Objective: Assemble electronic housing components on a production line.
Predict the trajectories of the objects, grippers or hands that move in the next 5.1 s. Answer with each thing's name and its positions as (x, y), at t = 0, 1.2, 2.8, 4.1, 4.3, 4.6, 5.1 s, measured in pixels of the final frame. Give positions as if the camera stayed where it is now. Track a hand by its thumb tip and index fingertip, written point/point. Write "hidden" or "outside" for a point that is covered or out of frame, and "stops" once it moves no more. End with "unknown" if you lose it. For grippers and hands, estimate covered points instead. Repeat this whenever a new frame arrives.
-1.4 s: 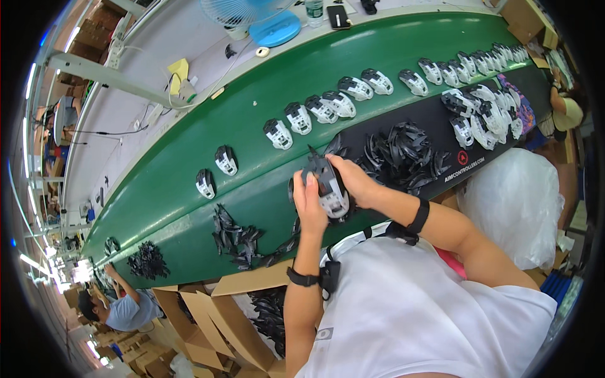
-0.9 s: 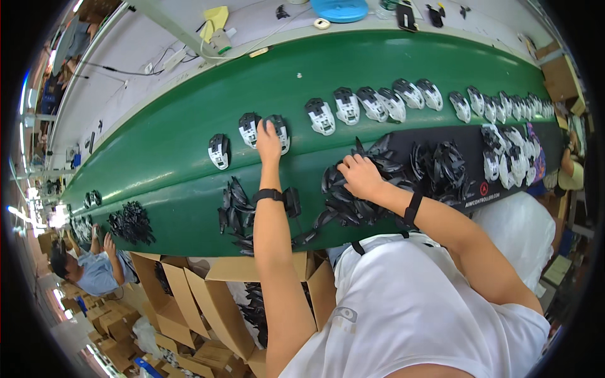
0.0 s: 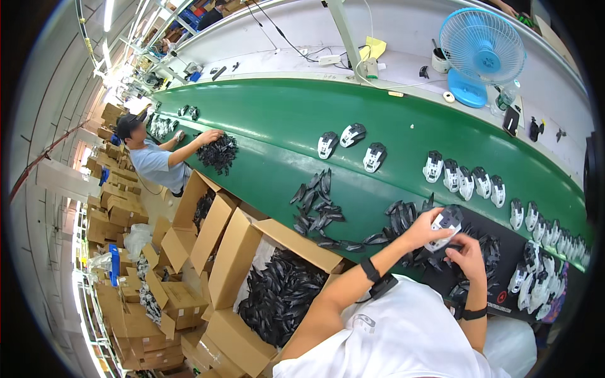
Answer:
black and white mouse shell: (444, 228) (469, 250) (377, 145) stops
black and white mouse shell: (433, 166) (433, 166) (413, 160) (441, 241) (447, 241) (442, 225) (388, 154)
curved black plastic side piece: hidden hidden (395, 217) (447, 235) (449, 234) (446, 222) hidden
left hand: (450, 230)/(447, 212) (449, 237)/(446, 230) (420, 163)/(400, 148) (437, 223)/(431, 226) (441, 229)/(434, 226) (428, 200)/(435, 208) (385, 140)/(379, 144)
right hand: (448, 252)/(447, 240) (475, 229)/(458, 237) (394, 224)/(396, 220) (458, 217)/(448, 214) (460, 218)/(449, 228) (458, 202)/(445, 207) (399, 220)/(405, 211)

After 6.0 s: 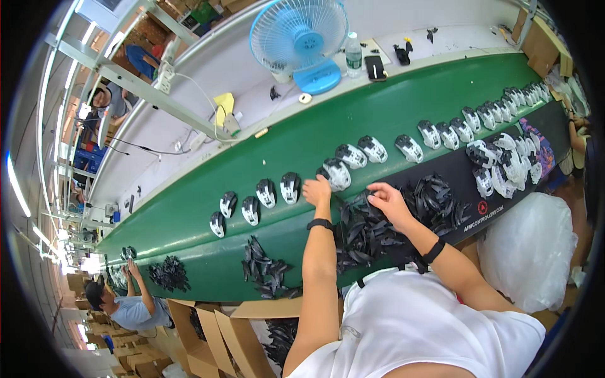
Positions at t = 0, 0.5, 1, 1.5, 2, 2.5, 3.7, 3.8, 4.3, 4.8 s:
black and white mouse shell: (327, 177) (333, 182) (339, 203) (370, 245) (386, 236) (349, 218) (299, 182) stops
black and white mouse shell: (338, 172) (338, 172) (338, 172) (338, 172) (338, 172) (338, 172) (328, 181) (329, 185) (378, 221) (394, 224)
curved black plastic side piece: (370, 194) (379, 197) (391, 193) (378, 226) (393, 226) (359, 212) hidden hidden hidden hidden
curved black plastic side piece: hidden hidden hidden hidden hidden hidden (360, 206) (365, 207) (389, 194) (403, 217)
left hand: (318, 175)/(308, 183) (330, 175)/(311, 182) (332, 183)/(326, 175) (358, 224)/(349, 213) (380, 231)/(371, 218) (330, 201)/(333, 197) (335, 172)/(317, 174) (328, 176)/(318, 176) (372, 204)/(368, 201) (392, 211)/(382, 206)
right hand: (372, 196)/(369, 194) (380, 190)/(375, 187) (383, 176)/(375, 175) (373, 207)/(365, 209) (382, 204)/(372, 212) (355, 195)/(350, 207) (357, 211)/(355, 203) (362, 209)/(359, 203) (379, 189)/(376, 190) (404, 196)/(396, 210)

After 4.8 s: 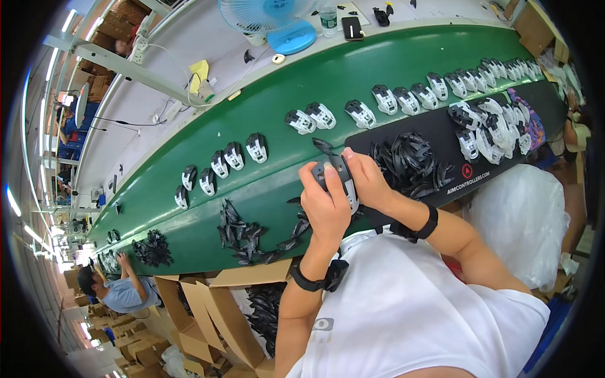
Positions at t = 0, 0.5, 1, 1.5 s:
black and white mouse shell: (338, 182) (333, 167) (274, 138) (272, 145)
curved black plastic side piece: (348, 174) (341, 160) hidden hidden
left hand: (329, 165)/(321, 162) (309, 147)/(316, 147) (275, 127)/(260, 127) (305, 120)/(279, 120)
right hand: (348, 150)/(343, 167) (343, 137)/(334, 150) (333, 156)/(332, 142) (331, 140)/(330, 134)

